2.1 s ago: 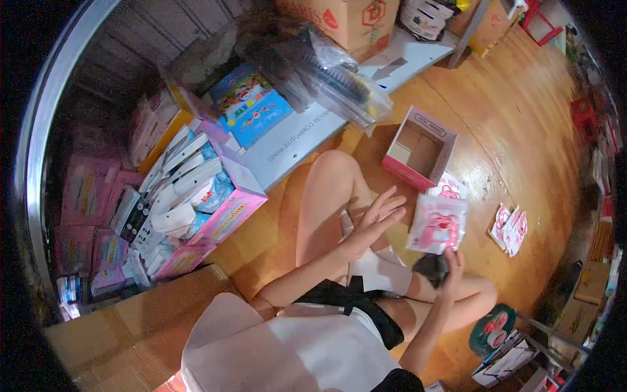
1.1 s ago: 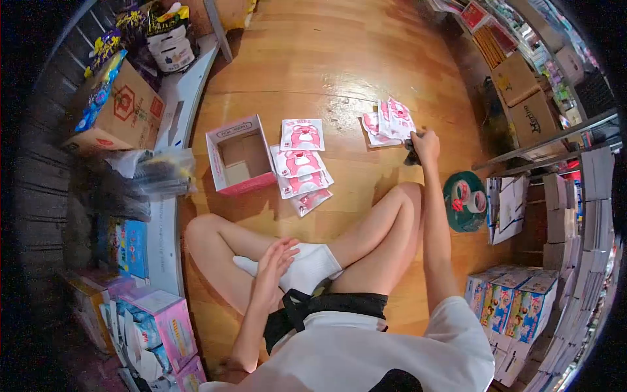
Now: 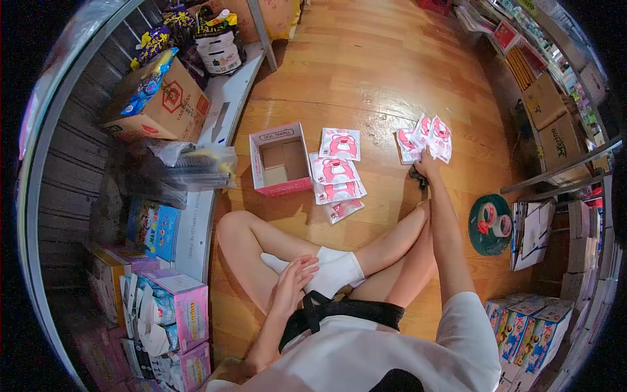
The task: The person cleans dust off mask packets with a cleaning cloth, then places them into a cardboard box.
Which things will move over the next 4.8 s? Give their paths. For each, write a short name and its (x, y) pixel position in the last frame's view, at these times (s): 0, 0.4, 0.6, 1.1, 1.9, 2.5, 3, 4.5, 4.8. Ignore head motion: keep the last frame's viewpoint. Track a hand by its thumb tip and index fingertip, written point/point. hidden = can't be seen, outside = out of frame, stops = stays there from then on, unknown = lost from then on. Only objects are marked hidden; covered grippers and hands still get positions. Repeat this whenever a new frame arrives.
dark gray cleaning cloth: (418, 175) (417, 175) (415, 173) (426, 171) (387, 227) (311, 228) (290, 231) (325, 256) (323, 241)
pink bear mask packet: (440, 138) (440, 139) (440, 138) (422, 147) (346, 255) (315, 244) (317, 271) (286, 223) (286, 227)
left hand: (297, 262)/(310, 257) (313, 257)/(326, 254) (308, 256)/(319, 253) (313, 256)/(311, 244) (331, 263)/(333, 249) (298, 247)/(314, 234) (295, 256)/(306, 249) (254, 236)/(269, 219) (254, 239)/(267, 224)
right hand: (415, 161)/(424, 147) (412, 160)/(424, 149) (412, 155)/(422, 147) (431, 146)/(430, 137) (385, 202)/(378, 174) (312, 241)/(313, 206) (296, 241)/(292, 213) (330, 223)/(315, 208) (305, 240)/(311, 227)

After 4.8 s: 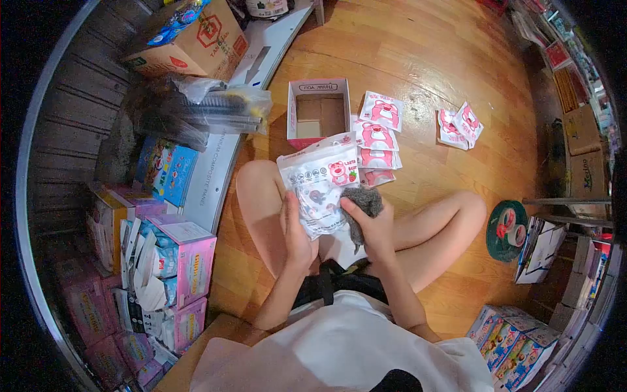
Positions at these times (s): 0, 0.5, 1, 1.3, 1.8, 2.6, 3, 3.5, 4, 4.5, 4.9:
dark gray cleaning cloth: (362, 209) (363, 228) (353, 207) (359, 210) (355, 258) (314, 211) (361, 228) (410, 148) (452, 138) (476, 128) (424, 241)
pink bear mask packet: (320, 186) (285, 177) (311, 186) (322, 187) (321, 207) (335, 205) (319, 204) (386, 125) (378, 125) stops
pink bear mask packet: (468, 123) (468, 123) (468, 123) (468, 123) (468, 123) (468, 123) (468, 123) (468, 123) (471, 122) (472, 115) (367, 227)
left hand: (287, 194)/(303, 180) (253, 188)/(265, 172) (272, 193)/(287, 177) (294, 188)/(290, 176) (308, 194)/(308, 175) (284, 207)/(314, 188) (279, 193)/(306, 181) (326, 200)/(336, 194) (326, 200)/(337, 199) (325, 212)/(323, 200) (370, 241)/(375, 204)
right hand: (343, 204)/(350, 190) (349, 231)/(350, 219) (334, 206)/(341, 192) (346, 210)/(354, 199) (356, 263)/(350, 236) (306, 240)/(309, 197) (347, 228)/(352, 212) (405, 142)/(408, 138) (449, 143)/(454, 134) (470, 132)/(479, 118) (424, 256)/(400, 229)

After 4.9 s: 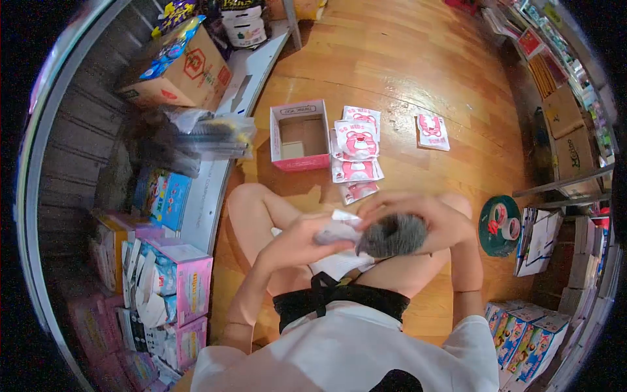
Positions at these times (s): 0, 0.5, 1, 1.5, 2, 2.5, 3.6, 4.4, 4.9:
dark gray cleaning cloth: (393, 236) (312, 241) (298, 231) (315, 220) (316, 230) (314, 228) (295, 226) (319, 179) (353, 259)
pink bear mask packet: (340, 230) (322, 212) (324, 217) (302, 221) (295, 216) (286, 207) (320, 208) (324, 242) (318, 210)
left hand: (348, 245)/(350, 210) (296, 214)/(323, 205) (280, 229)/(311, 207) (281, 216)/(302, 201) (269, 227)/(291, 205) (259, 225)/(279, 202) (287, 221)/(306, 199) (300, 222)/(327, 210) (287, 189)/(307, 170)
right hand: (396, 251)/(367, 227) (298, 281)/(311, 223) (304, 253)/(296, 220) (313, 224)/(323, 191) (315, 211)/(331, 183) (314, 212)/(321, 194) (298, 252)/(284, 230) (332, 209)/(320, 185) (360, 234)/(359, 218)

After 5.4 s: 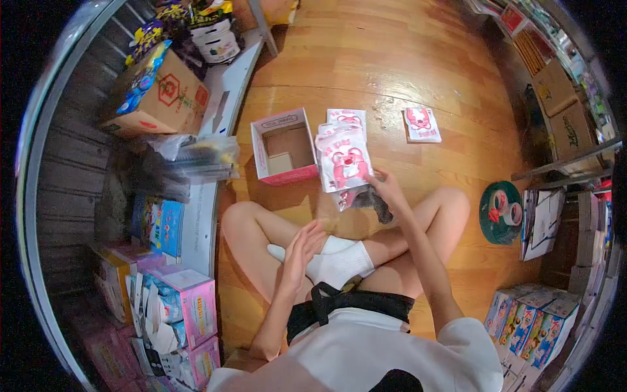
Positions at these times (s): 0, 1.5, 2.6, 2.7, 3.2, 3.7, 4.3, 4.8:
dark gray cleaning cloth: (374, 203) (373, 239) (299, 248) (296, 251) (286, 255) (315, 229) (313, 254) (296, 258)
pink bear mask packet: (421, 124) (360, 270) (323, 237) (323, 238) (312, 237) (297, 242) (310, 238) (318, 237)
left hand: (303, 231)/(315, 222) (354, 279)/(362, 265) (295, 255)/(314, 234) (294, 256)/(313, 236) (274, 254)/(297, 231) (263, 244)/(289, 225) (287, 242)/(281, 217) (288, 254)/(308, 227)
right hand: (364, 175)/(365, 170) (371, 243)/(362, 231) (306, 269)/(304, 237) (304, 274)/(302, 243) (299, 266)/(286, 243) (326, 240)/(325, 220) (336, 265)/(322, 252) (300, 281)/(291, 248)

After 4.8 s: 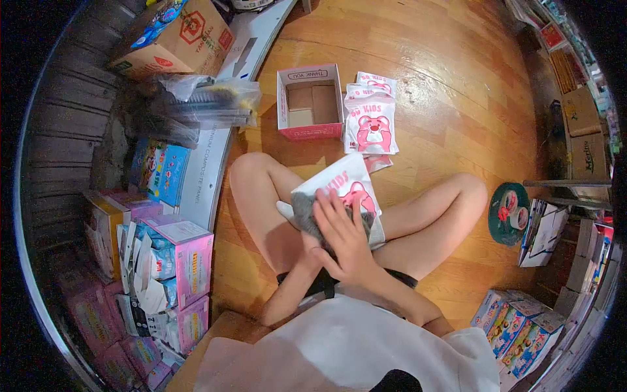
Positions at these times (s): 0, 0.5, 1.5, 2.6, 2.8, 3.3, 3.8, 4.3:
dark gray cleaning cloth: (321, 218) (326, 206) (429, 156) (421, 159) stops
open pink cardboard box: (311, 101) (311, 101) (311, 101) (329, 176) (340, 243) (341, 223) (332, 219) (335, 216)
pink bear mask packet: (340, 199) (338, 198) (303, 197) (444, 199) (417, 196) (387, 175) (340, 176) (341, 178)
left hand: (308, 213)/(332, 186) (297, 209)/(331, 191) (283, 193)/(296, 184) (273, 192)/(274, 172) (294, 217)/(301, 202) (305, 206)/(306, 197) (301, 237)/(286, 219) (327, 173)/(322, 162)
right hand: (319, 244)/(316, 205) (336, 222)/(320, 197) (424, 147)/(435, 129) (453, 205)/(462, 174) (437, 184)/(448, 156) (417, 190)/(427, 170) (363, 177)/(363, 163) (365, 187)/(370, 173)

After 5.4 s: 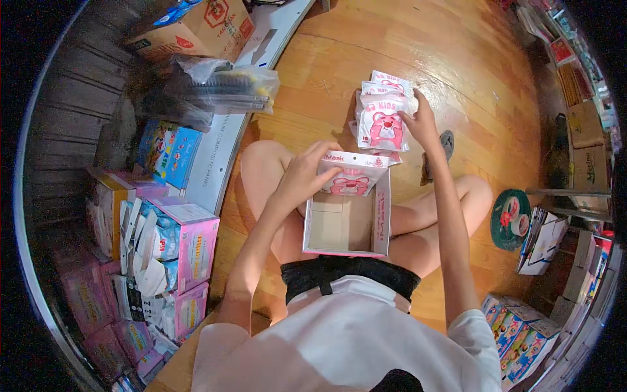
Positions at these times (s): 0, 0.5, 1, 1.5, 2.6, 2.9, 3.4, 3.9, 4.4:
pink bear mask packet: (384, 90) (384, 90) (384, 90) (384, 90) (384, 90) (384, 90) (384, 90) (384, 90) (382, 104)
pink bear mask packet: (383, 123) (386, 122) (356, 173) (347, 176) (351, 180) stops
pink bear mask packet: (352, 173) (350, 173) (322, 163) (324, 159) hidden hidden hidden hidden hidden
left hand: (340, 168)/(335, 149) (335, 163)/(331, 151) (330, 160)/(334, 153) (336, 177)/(343, 156) (339, 164)/(343, 156) (337, 159)/(340, 146) (335, 159)/(338, 154) (338, 171)/(344, 157) (336, 181)/(340, 159)
right hand: (399, 110)/(414, 87) (405, 100)/(406, 97) (393, 153)/(388, 144) (367, 170)/(365, 163) (382, 160)/(382, 155) (384, 155)/(381, 148) (383, 153)/(381, 147) (393, 135)/(387, 132) (395, 110)/(402, 112)

